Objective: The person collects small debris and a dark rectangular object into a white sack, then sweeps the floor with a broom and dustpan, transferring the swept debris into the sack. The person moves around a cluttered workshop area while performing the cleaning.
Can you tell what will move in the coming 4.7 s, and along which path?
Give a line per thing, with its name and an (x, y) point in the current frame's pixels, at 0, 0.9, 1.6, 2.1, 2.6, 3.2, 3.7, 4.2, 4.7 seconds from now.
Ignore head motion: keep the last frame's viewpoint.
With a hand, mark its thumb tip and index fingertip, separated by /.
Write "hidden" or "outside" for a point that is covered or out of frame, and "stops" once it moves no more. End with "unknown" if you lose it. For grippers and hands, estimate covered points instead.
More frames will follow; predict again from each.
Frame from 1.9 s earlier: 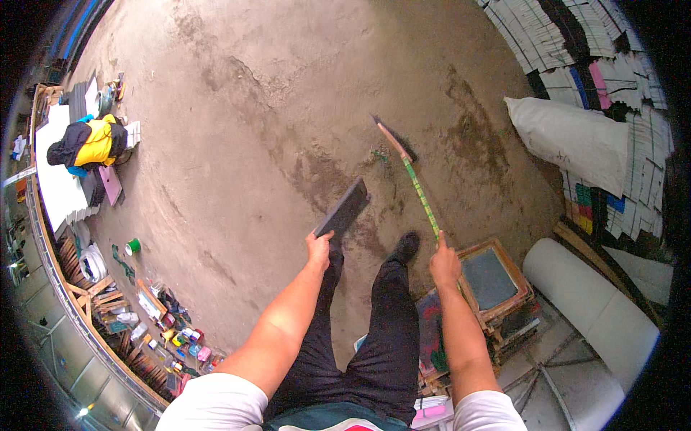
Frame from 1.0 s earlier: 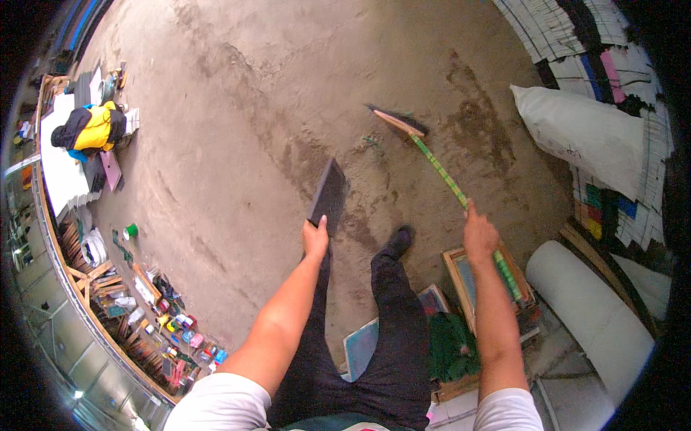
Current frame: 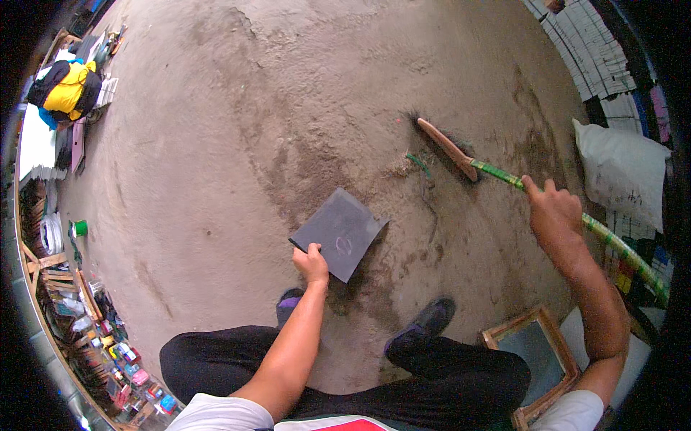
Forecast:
broom with green handle: (513, 181) (490, 196) (483, 204) (484, 214) (465, 241) (452, 188) (467, 213) (443, 251) (510, 236)
dark rectangular sheet: (339, 233) (363, 214) (369, 213) (368, 216) (369, 216) (358, 222) (357, 222) (358, 226) (353, 223)
small pile of dirt and debris: (418, 166) hidden (390, 193) (383, 198) (382, 202) (365, 200) (365, 200) (366, 218) (363, 229)
left hand: (315, 244)/(312, 242) (347, 217)/(329, 215) (352, 216)/(334, 216) (354, 218)/(336, 218) (356, 217)/(338, 216) (343, 230)/(323, 231) (344, 229)/(324, 230) (345, 230)/(323, 231) (339, 227)/(321, 224)
right hand: (544, 204)/(530, 179) (504, 210)/(502, 194) (504, 220)/(497, 200) (513, 233)/(503, 211) (495, 257)/(485, 236) (471, 200)/(456, 181) (494, 232)/(484, 212) (460, 265)/(450, 247) (530, 261)/(530, 237)

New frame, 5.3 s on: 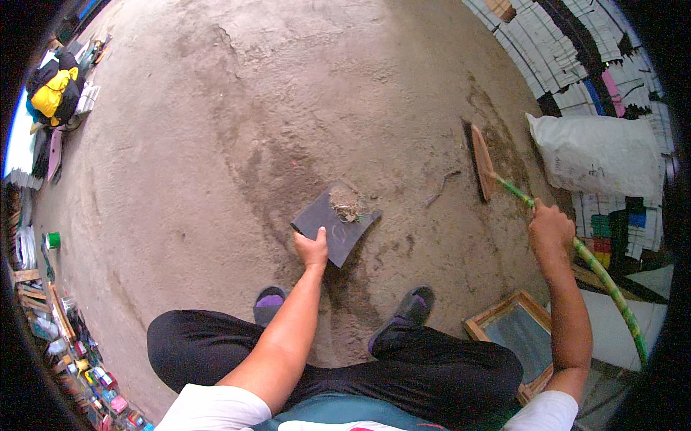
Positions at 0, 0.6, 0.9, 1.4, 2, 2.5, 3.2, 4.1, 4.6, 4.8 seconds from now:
broom with green handle: (527, 200) (451, 209) (427, 209) (422, 203) (453, 180) (430, 215) (425, 216) hidden hidden hidden
dark rectangular sheet: (337, 223) (335, 231) (333, 227) (334, 227) (336, 229) (336, 230) (334, 223) (591, 185) hidden (665, 180)
left hand: (322, 227)/(306, 224) (320, 236)/(301, 235) (318, 233)/(297, 233) (319, 234)/(300, 235) (321, 236)/(297, 237) (321, 235)/(300, 236) (320, 224)/(319, 222) (587, 176)/(575, 170) unknown
right hand: (539, 216)/(538, 206) (470, 224)/(464, 205) (450, 223)/(442, 204) (443, 214)/(433, 197) (474, 198)/(468, 177) (452, 229)/(441, 210) (439, 227)/(436, 213) unknown

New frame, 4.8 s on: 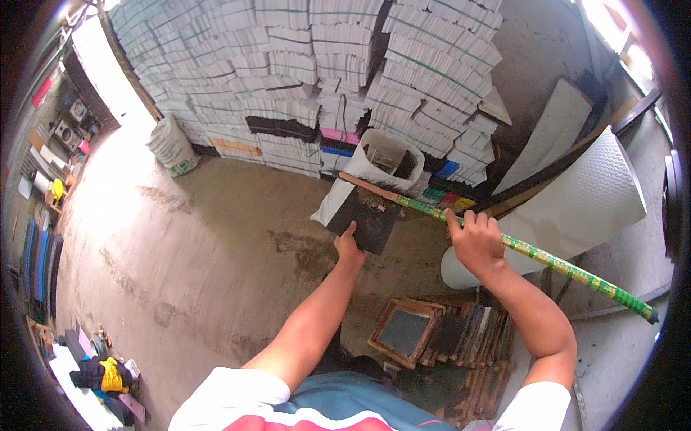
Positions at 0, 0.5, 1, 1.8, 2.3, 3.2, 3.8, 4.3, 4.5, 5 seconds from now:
broom with green handle: (446, 217) (440, 151) (420, 153) (442, 168) (434, 210) (394, 353) (386, 363) (387, 363) (389, 362) (393, 309)
dark rectangular sheet: (364, 220) (379, 164) (367, 174) (379, 162) (405, 180) (451, 335) (446, 338) (450, 336) (455, 327) (439, 198)
small pile of dirt and debris: (371, 201) (386, 152) hidden hidden hidden hidden hidden hidden hidden hidden
left hand: (353, 223)/(350, 221) (370, 163)/(366, 163) (368, 173)/(365, 179) (388, 159)/(382, 168) (411, 193)/(409, 191) (424, 318)/(423, 315) (423, 335)/(418, 333) (428, 332)/(421, 329) (427, 324)/(420, 321) (403, 216)/(400, 215)
right hand: (463, 230)/(452, 211) (447, 160)/(440, 147) (428, 160)/(422, 151) (442, 176)/(444, 166) (432, 222)/(439, 212) (389, 359)/(393, 357) (385, 365)/(386, 363) (384, 368)/(386, 366) (384, 369)/(388, 366) (383, 326)/(391, 320)

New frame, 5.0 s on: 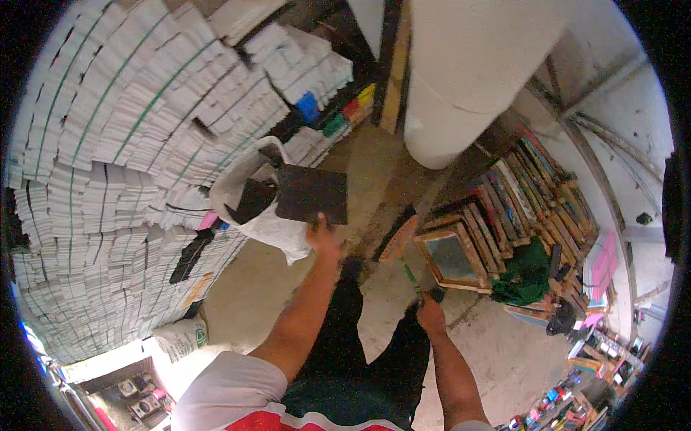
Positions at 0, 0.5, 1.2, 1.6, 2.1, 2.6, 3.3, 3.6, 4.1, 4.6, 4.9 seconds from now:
broom with green handle: (413, 281) (366, 264) (371, 237) (383, 246) (365, 243) (367, 252) (341, 233) (329, 208) (311, 154) (307, 146) (307, 146)
dark rectangular sheet: (312, 195) (252, 195) (258, 193) (218, 268) stops
open white sack: (262, 199) (262, 199) (262, 199) (262, 199) (264, 232) (258, 262) (247, 295) (246, 272) (246, 269) (247, 283) (242, 286)
left hand: (321, 216)/(319, 215) (247, 191)/(251, 194) (249, 183)/(253, 189) (248, 229)/(247, 233) (231, 286)/(235, 286) (226, 312)/(229, 311) (243, 348)/(247, 348) (240, 329)/(243, 328) (239, 324)/(244, 322) (244, 341)/(246, 341) (236, 353)/(237, 348)
right hand: (421, 305)/(422, 291) (368, 284)/(372, 270) (378, 256)/(381, 245) (390, 266)/(396, 264) (373, 263)/(381, 255) (382, 281)/(392, 274) (366, 263)/(370, 254) (336, 223)/(338, 223) (306, 135)/(304, 143) (319, 212)/(324, 205) (324, 228)/(321, 219)

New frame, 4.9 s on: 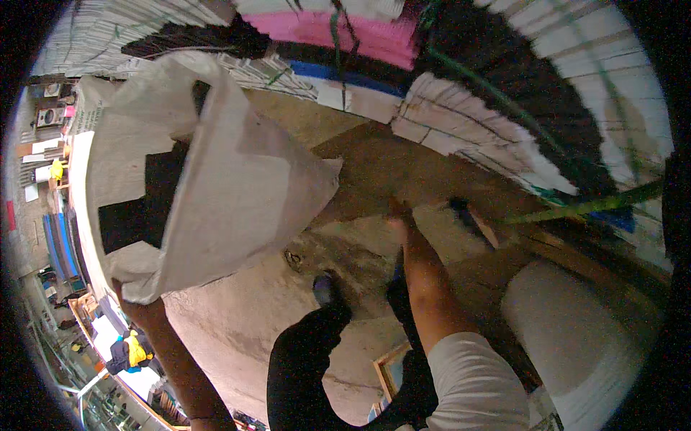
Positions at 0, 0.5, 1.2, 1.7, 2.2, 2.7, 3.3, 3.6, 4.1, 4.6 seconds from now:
broom with green handle: (561, 211) (561, 211) (561, 211) (561, 211) (561, 211) (533, 217) (305, 339) (272, 371) (252, 390) (261, 376)
dark rectangular sheet: (165, 189) (165, 189) (165, 189) (165, 189) (163, 221) (160, 346) outside outside outside outside
open white sack: (205, 178) (198, 198) (207, 219) (210, 220) (233, 179) (193, 301) outside outside outside outside
green plastic strap: hidden (377, 197) (115, 193) (194, 209) (233, 207) (191, 304) outside outside outside outside
left hand: (115, 284)/(122, 266) (119, 290)/(124, 275) (165, 304)/(176, 301) (182, 306)/(192, 310) (239, 304)/(259, 300) (204, 367)/(216, 354) outside outside outside outside
right hand: (382, 211)/(389, 193) (366, 198)/(374, 192) (101, 260)/(98, 246) (212, 295)/(221, 264) (500, 238)/(497, 196) (567, 185)/(571, 183) (369, 344)/(364, 324) (319, 389)/(315, 374) (275, 402)/(267, 392) (292, 403)/(286, 387)

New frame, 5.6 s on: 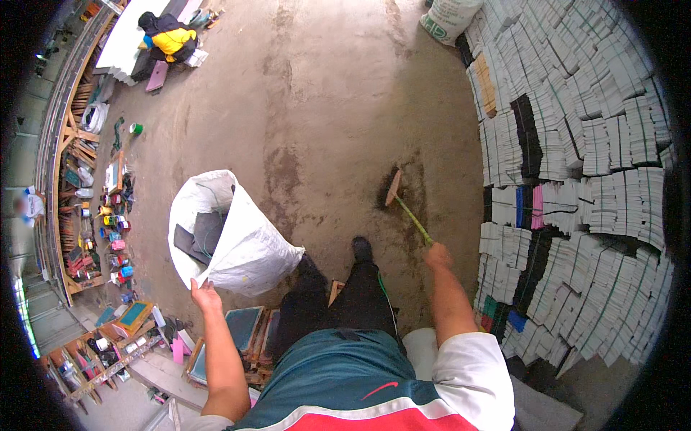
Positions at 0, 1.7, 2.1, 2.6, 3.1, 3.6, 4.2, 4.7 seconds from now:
broom with green handle: (413, 219) (438, 224) (437, 217) (404, 193) (314, 156) (216, 176) (176, 209) (194, 261)
dark rectangular sheet: (209, 232) (261, 206) (264, 207) (240, 213) (215, 222) (191, 256) (214, 284) (251, 292)
open white sack: (229, 234) (275, 210) (278, 212) (257, 214) (224, 218) (198, 252) (216, 280) (245, 287)
green plastic strap: (216, 230) (273, 196) (269, 203) (240, 217) (221, 223) (193, 258) (220, 281) (258, 286)
left hand: (190, 278)/(196, 273) (233, 252)/(239, 247) (237, 250)/(242, 246) (232, 256)/(236, 250) (231, 252)/(236, 251) (216, 279)/(222, 277) (253, 300)/(257, 297) (283, 288)/(283, 286)
right hand: (430, 252)/(432, 247) (446, 259)/(447, 256) (449, 270)/(451, 267) (435, 241)/(440, 238) (362, 166)/(358, 160) (242, 167)/(241, 170) (183, 195)/(187, 200) (191, 258)/(194, 257)

